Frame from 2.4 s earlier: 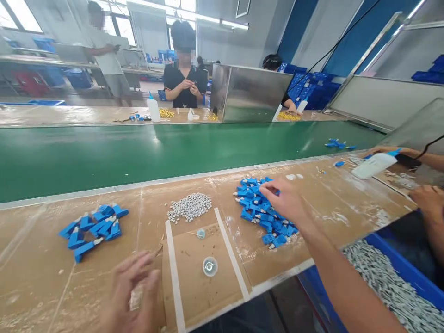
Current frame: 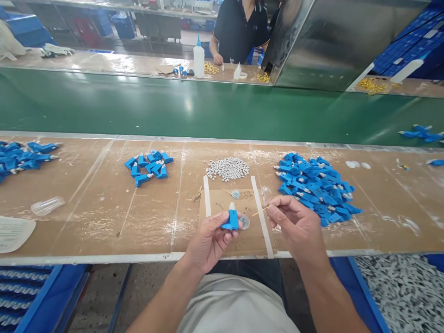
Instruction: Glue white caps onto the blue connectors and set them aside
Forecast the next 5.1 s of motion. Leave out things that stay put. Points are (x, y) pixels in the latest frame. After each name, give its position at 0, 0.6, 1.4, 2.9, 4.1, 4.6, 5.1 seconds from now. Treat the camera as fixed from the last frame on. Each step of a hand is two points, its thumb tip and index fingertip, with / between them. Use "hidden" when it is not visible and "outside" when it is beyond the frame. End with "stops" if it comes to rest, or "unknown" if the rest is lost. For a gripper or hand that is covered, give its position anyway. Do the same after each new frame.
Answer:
blue connector: (232, 220) (237, 225) (236, 226) (210, 214) (234, 213) (236, 216) (163, 185)
thin wooden glue stick: (261, 211) (251, 214) (247, 218) hidden hidden hidden hidden
left hand: (229, 213)/(239, 216) (235, 215)/(246, 223) (236, 217)/(244, 225) (208, 208)/(213, 208) (235, 207)/(241, 207) (237, 208)/(245, 209) (176, 186)/(173, 186)
right hand: (269, 207)/(268, 208) (260, 214)/(260, 212) (256, 221)/(253, 222) (240, 175)/(241, 179) (242, 207)/(241, 214) (245, 208)/(248, 215) (268, 195)/(271, 201)

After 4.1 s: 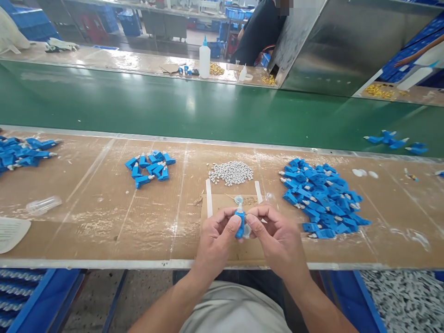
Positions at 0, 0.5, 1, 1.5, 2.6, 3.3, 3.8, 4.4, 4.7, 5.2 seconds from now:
blue connector: (239, 223) (242, 226) (165, 189) hidden hidden hidden hidden hidden hidden hidden
blue connector: hidden hidden hidden hidden (219, 211) (216, 218) (240, 229) (242, 232) (242, 233) (236, 231)
thin wooden glue stick: hidden hidden hidden hidden (250, 223) (249, 228) (267, 223) (256, 222) stops
left hand: (241, 217)/(246, 216) (243, 219)/(251, 219) (178, 190)/(175, 189) (245, 209)/(246, 200) (221, 206)/(227, 201) (215, 211)/(225, 211) (239, 221)/(250, 226) (242, 223)/(254, 229) (241, 224)/(253, 230) (235, 223)/(247, 229)
right hand: (249, 217)/(247, 224) (251, 218)/(254, 225) (276, 204)/(278, 211) (299, 185)/(299, 186) (246, 222)/(244, 216) (253, 229)/(245, 230) (280, 220)/(276, 219) (266, 222)/(260, 223) (263, 224)/(258, 228) (270, 223)/(266, 221)

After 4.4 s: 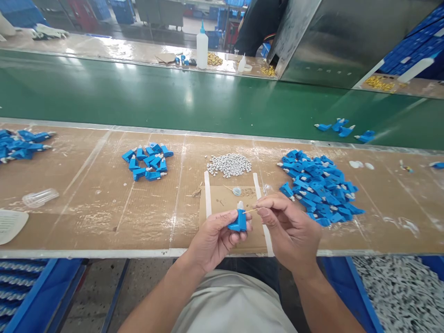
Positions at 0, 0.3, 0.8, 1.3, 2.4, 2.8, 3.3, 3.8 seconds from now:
blue connector: (239, 220) (239, 221) (234, 220) (217, 215) (233, 197) (241, 194) stops
thin wooden glue stick: (253, 210) (252, 211) (255, 212) (258, 185) hidden hidden hidden hidden
left hand: (239, 212)/(250, 218) (238, 213)/(249, 219) (232, 212)/(243, 217) (216, 206)/(226, 212) (231, 187)/(241, 193) (240, 188)/(250, 190) (242, 187)/(250, 192) (243, 189)/(254, 186)
right hand: (262, 210)/(257, 211) (260, 212)/(254, 215) (266, 210)/(262, 209) (260, 186)/(256, 185) (249, 192)/(247, 195) (252, 190)/(251, 194) (248, 191)/(245, 194) (252, 190)/(251, 192)

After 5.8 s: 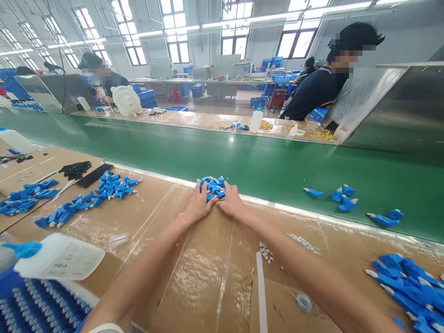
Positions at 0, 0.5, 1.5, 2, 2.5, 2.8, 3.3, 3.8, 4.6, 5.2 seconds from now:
blue connector: hidden hidden hidden hidden hidden hidden outside (385, 321) (291, 300) (293, 306)
pile of capped blue connectors: (212, 189) (217, 163) stops
small bunch of blue connectors: (345, 199) (345, 199) (325, 177) (427, 260) outside hidden hidden hidden hidden hidden
right hand: (215, 198)/(217, 192) (269, 203)/(265, 195) (320, 178)/(318, 173) outside/(402, 236) outside outside outside (387, 307)/(371, 298) (341, 326)/(333, 315) outside

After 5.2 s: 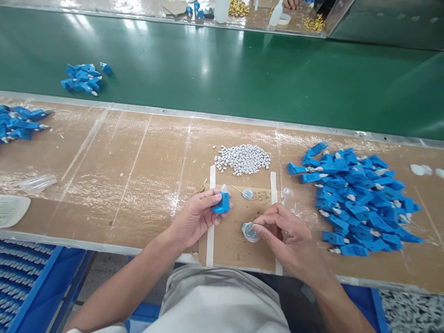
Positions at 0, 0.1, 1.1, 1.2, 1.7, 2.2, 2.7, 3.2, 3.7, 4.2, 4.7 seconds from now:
blue connector: (222, 203) (223, 204) (245, 223) (245, 223) (244, 223) (229, 215) (217, 209) (219, 213) (232, 216) (241, 221) (241, 216)
thin wooden glue stick: (253, 227) (253, 229) (265, 213) (261, 214) (254, 216) (261, 227) hidden hidden hidden hidden hidden
small white cap: hidden hidden hidden hidden hidden hidden hidden hidden (253, 207) (247, 215) (244, 210)
left hand: (224, 195)/(230, 198) (225, 197)/(229, 201) (245, 212)/(257, 217) (245, 212)/(256, 220) (244, 213)/(252, 223) (229, 208)/(236, 212) (211, 197)/(219, 199) (207, 199)/(217, 202) (225, 207)/(234, 211) (236, 215)/(248, 212) (238, 210)/(247, 208)
right hand: (257, 227)/(253, 229) (258, 230)/(251, 231) (280, 216)/(279, 215) (276, 216)/(274, 215) (268, 218)/(263, 218) (269, 227)/(265, 227) (234, 174)/(228, 179) (224, 168)/(223, 174) (254, 207)/(253, 206) (250, 216)/(247, 218) (247, 211)/(245, 215)

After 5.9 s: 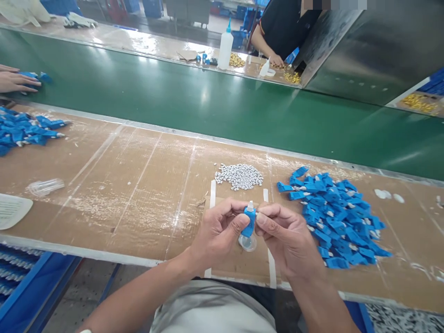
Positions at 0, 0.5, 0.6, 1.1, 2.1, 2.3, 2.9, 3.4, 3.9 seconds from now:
blue connector: (248, 221) (255, 224) (253, 230) (162, 172) stops
blue connector: hidden hidden hidden hidden (227, 214) (212, 217) (221, 220) (249, 232) (256, 241)
thin wooden glue stick: hidden hidden hidden hidden hidden (252, 234) (251, 239) (278, 231) (273, 230)
left hand: (252, 219)/(258, 217) (266, 228)/(274, 223) (253, 225)/(260, 219) (175, 158)/(164, 157) (231, 213)/(234, 204) (215, 209)/(220, 209) (223, 213)/(226, 218) (249, 220)/(259, 229) (255, 227)/(265, 243)
right hand: (259, 218)/(261, 221) (268, 223)/(274, 227) (276, 230)/(268, 224) (323, 178)/(321, 177) (265, 214)/(260, 206) (255, 232)/(254, 227) (255, 238)/(248, 242) (288, 226)/(284, 226) (287, 230)/(288, 229)

